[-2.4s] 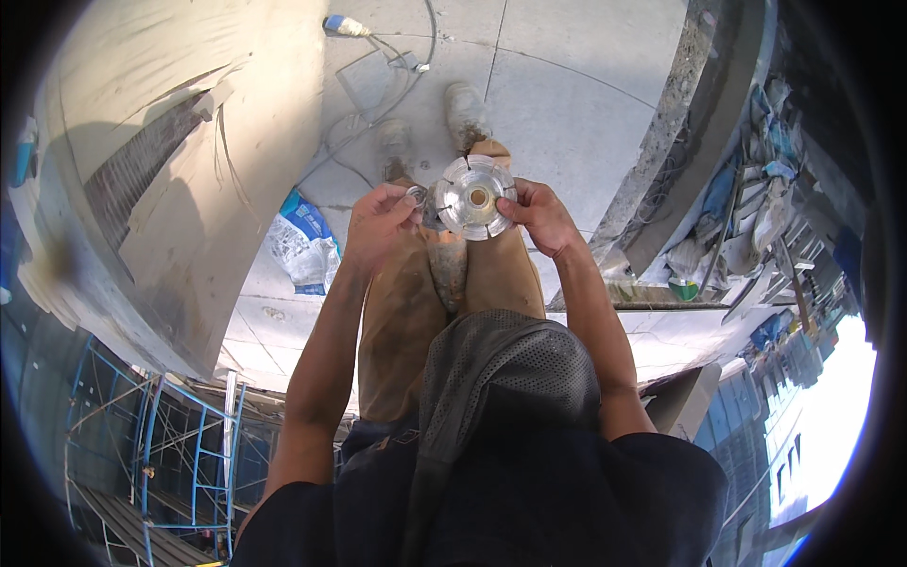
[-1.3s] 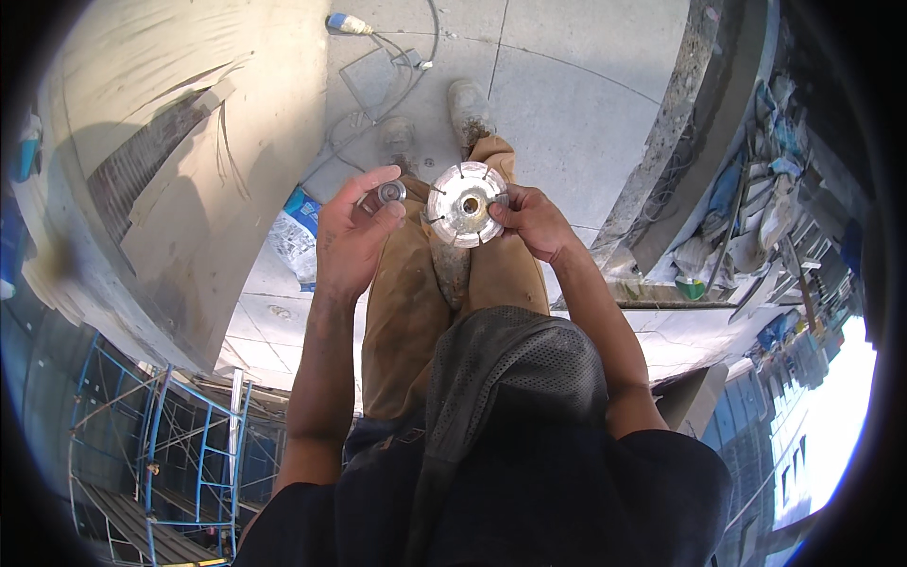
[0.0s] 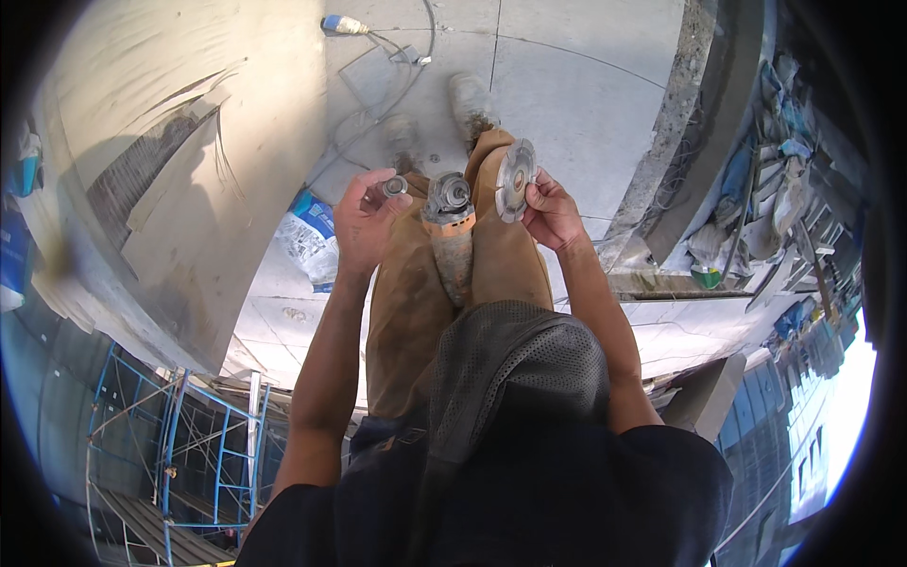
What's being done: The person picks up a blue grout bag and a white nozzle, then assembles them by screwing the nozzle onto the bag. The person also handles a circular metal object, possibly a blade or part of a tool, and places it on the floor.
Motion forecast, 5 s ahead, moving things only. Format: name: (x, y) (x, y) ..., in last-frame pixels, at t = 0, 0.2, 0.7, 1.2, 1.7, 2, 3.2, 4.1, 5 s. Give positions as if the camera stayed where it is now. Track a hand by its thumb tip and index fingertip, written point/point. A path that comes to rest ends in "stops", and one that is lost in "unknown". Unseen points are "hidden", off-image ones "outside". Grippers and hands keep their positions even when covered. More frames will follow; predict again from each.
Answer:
silver segmented cutting disc: (516, 180) (527, 176) (502, 186) (525, 177) (444, 170) (468, 176) (506, 159) (464, 168) (464, 162)
orange angle grinder: (451, 241) (451, 241) (451, 241) (451, 267) (471, 268) (481, 243) (484, 236) (483, 248) (471, 255)
round metal flange washer: (395, 186) (462, 201) (458, 196) hidden hidden hidden hidden (436, 217) (406, 202)
round metal lock nut: hidden hidden hidden hidden hidden (375, 199) hidden (414, 238) (399, 229)
left hand: (414, 202)/(399, 177) (470, 215)/(465, 188) (461, 208)/(459, 184) (463, 210)/(462, 198) (474, 208)/(475, 195) (369, 180)/(376, 171) (440, 136)/(437, 137) (436, 221)/(427, 215) (374, 208)/(410, 185)
right hand: (528, 187)/(517, 171) (543, 181)/(531, 165) (521, 190)/(510, 173) (542, 183)/(531, 166) (459, 184)/(456, 182) (483, 185)/(473, 190) (519, 173)/(511, 164) (480, 179)/(470, 179) (476, 174)/(466, 174)

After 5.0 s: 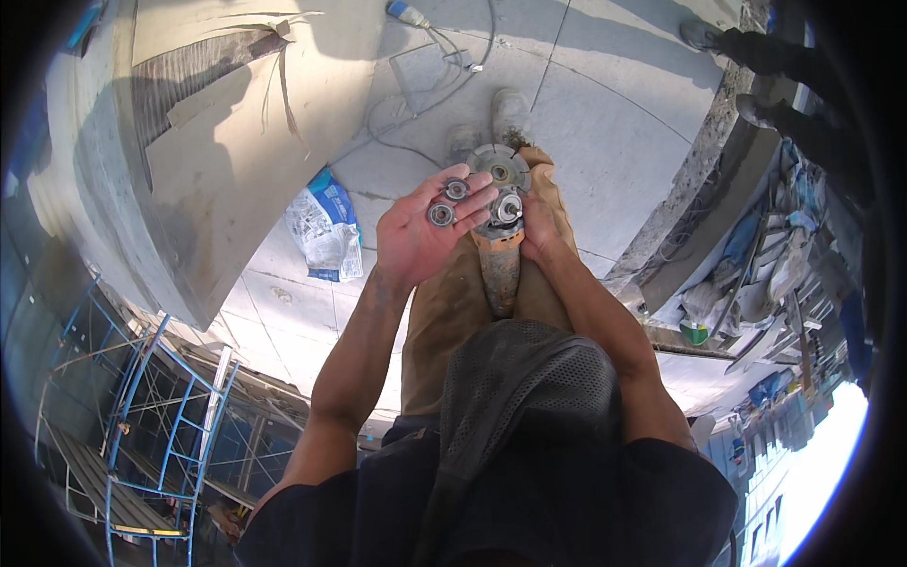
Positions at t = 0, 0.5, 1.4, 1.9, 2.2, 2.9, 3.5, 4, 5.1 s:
silver segmented cutting disc: (500, 170) (492, 169) (488, 168) (495, 160) (496, 163) (495, 174) (540, 215) (515, 215) (513, 216)
orange angle grinder: (500, 258) (493, 281) (488, 277) (485, 257) (483, 258) (488, 261) (494, 269) (496, 274) (491, 277)
round metal flange washer: (455, 189) (534, 206) (531, 203) (532, 194) (526, 202) (507, 211) hidden hidden hidden
round metal lock nut: (441, 214) hidden hidden hidden hidden (482, 172) hidden hidden hidden
left hand: (422, 186)/(461, 173) (526, 199)/(530, 195) (521, 204)/(538, 194) (529, 211)/(545, 196) (524, 210)/(540, 199) (510, 226)/(515, 185) (510, 248)/(500, 193) (502, 259)/(505, 201) (492, 261)/(502, 200)
right hand: (510, 184)/(500, 183) (504, 191)/(492, 189) (498, 193)/(486, 192) (499, 191)/(486, 187) (499, 190)/(485, 188) (499, 191)/(491, 189) (554, 226)/(545, 207) (526, 222)/(535, 201) (529, 220)/(537, 211)

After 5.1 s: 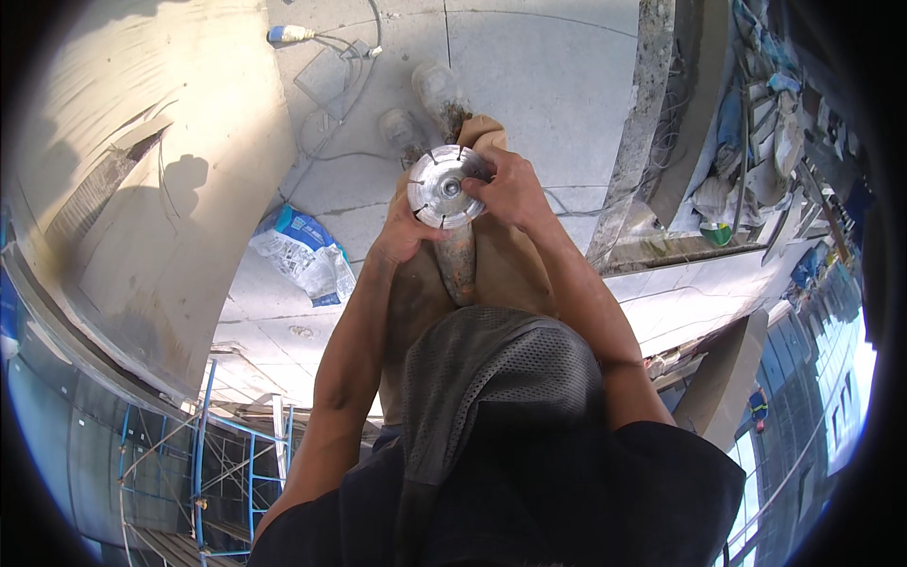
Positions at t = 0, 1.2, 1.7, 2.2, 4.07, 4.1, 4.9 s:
round metal lock nut: hidden (504, 160) (488, 189) (463, 195) (462, 200) (461, 200) (468, 195)
left hand: (448, 239)/(439, 172) (451, 235)/(446, 183) (457, 239)/(448, 180) (456, 239)/(445, 185) (459, 243)/(446, 192) (460, 244)/(446, 193) (481, 235)/(442, 189)
right hand: (467, 183)/(475, 170) (506, 144)/(499, 150) (486, 201)/(500, 192) (460, 212)/(465, 184) (463, 209)/(471, 176) (462, 210)/(469, 174) (472, 207)/(477, 172)

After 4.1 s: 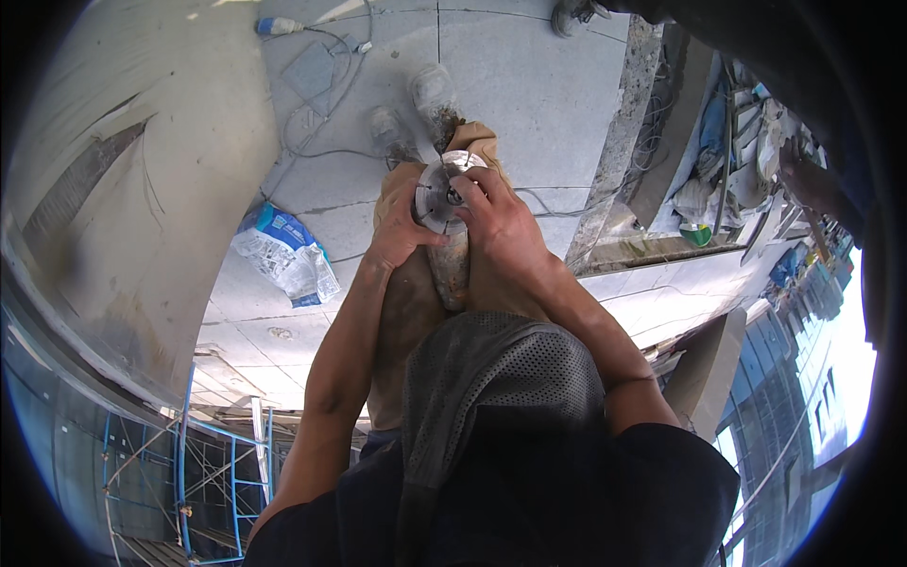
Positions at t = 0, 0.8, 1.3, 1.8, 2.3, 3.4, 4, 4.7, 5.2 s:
silver segmented cutting disc: (452, 193) (456, 186) (458, 184) (468, 187) (474, 188) (457, 192) (445, 186) (431, 179) (419, 175)
orange angle grinder: (449, 262) (451, 258) (454, 258) (458, 257) (464, 255) (458, 254) (457, 241) (442, 233) (428, 229)
round metal lock nut: (455, 194) (461, 189) hidden hidden hidden (459, 192) (447, 186) (431, 181) (419, 178)
left hand: (450, 239)/(436, 187) (471, 229)/(433, 183) (472, 224)/(442, 183) (475, 226)/(445, 180) (478, 227)/(448, 183) (467, 238)/(442, 173) (413, 156)/(423, 169) (401, 144)/(412, 162) (383, 140)/(395, 168)
right hand: (456, 204)/(465, 168) (466, 201)/(471, 166) (443, 214)/(463, 144) (488, 202)/(471, 178) (485, 205)/(483, 174) (462, 145)/(463, 157) (455, 136)/(453, 158) (440, 132)/(448, 155) (428, 130)/(438, 154)

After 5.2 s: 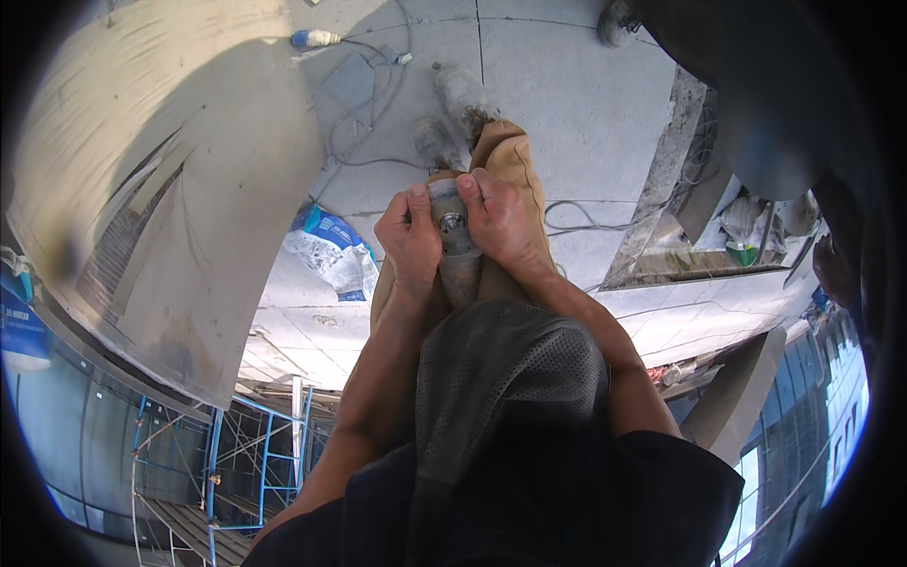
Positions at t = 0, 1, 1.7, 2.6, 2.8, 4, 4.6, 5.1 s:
silver segmented cutting disc: (452, 218) (459, 223) (364, 138) (102, 401) (100, 349) (137, 369) (155, 385) hidden
orange angle grinder: (459, 272) (468, 271) (433, 240) (182, 341) (198, 315) (211, 364) (207, 385) (160, 406)
round metal lock nut: (452, 221) (459, 222) (364, 138) hidden hidden hidden hidden hidden
left hand: (417, 184)/(430, 208) (489, 278)/(455, 232) (434, 178)/(366, 128) (113, 381)/(119, 366) (121, 345)/(128, 335) (178, 356)/(178, 372) (206, 382)/(204, 389) (194, 432)/(198, 457)
right hand: (461, 175)/(472, 196) (480, 170)/(451, 188) (367, 78)/(358, 77) unknown

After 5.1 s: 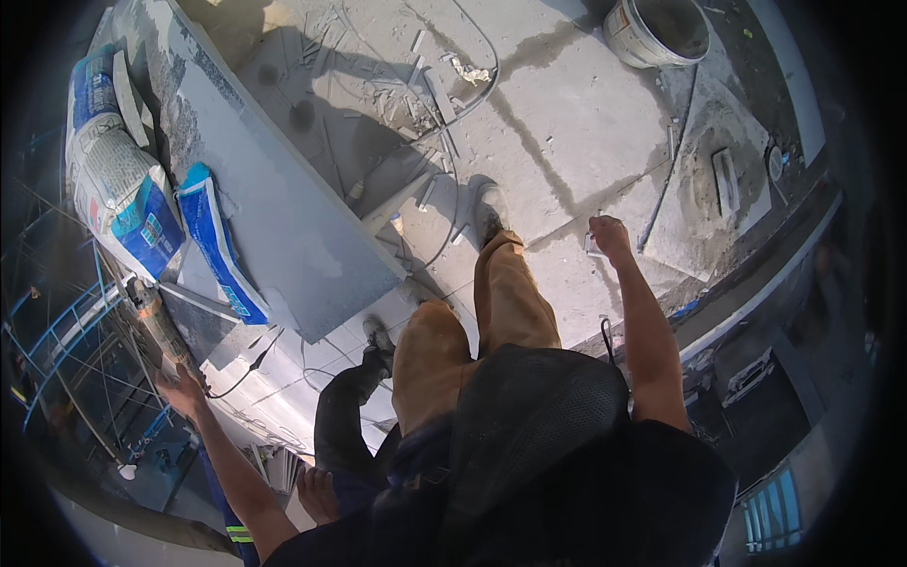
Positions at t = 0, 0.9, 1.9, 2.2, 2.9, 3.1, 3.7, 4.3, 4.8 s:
blue and white power plug: hidden hidden hidden hidden (452, 185) (444, 181) (429, 127) (446, 105) (437, 106)
blue and white socket connector: hidden (354, 195) (354, 195) (354, 195) (432, 136) (433, 136) (463, 87) (490, 72) (501, 64)
left hand: (178, 365)/(158, 372) (423, 331)/(412, 322) (408, 226)/(395, 226) (415, 225)/(401, 225) (464, 185)/(446, 186) (457, 181)/(434, 181) (435, 129)/(433, 128) (451, 108)/(449, 106) (430, 98)/(460, 107)
right hand: (591, 223)/(592, 229) (560, 94)/(564, 96) (467, 132)/(454, 133) (470, 128)/(460, 128) (465, 111)/(447, 106) (444, 122)/(429, 118) (483, 74)/(470, 75) (511, 57)/(498, 59) (525, 49)/(514, 53)

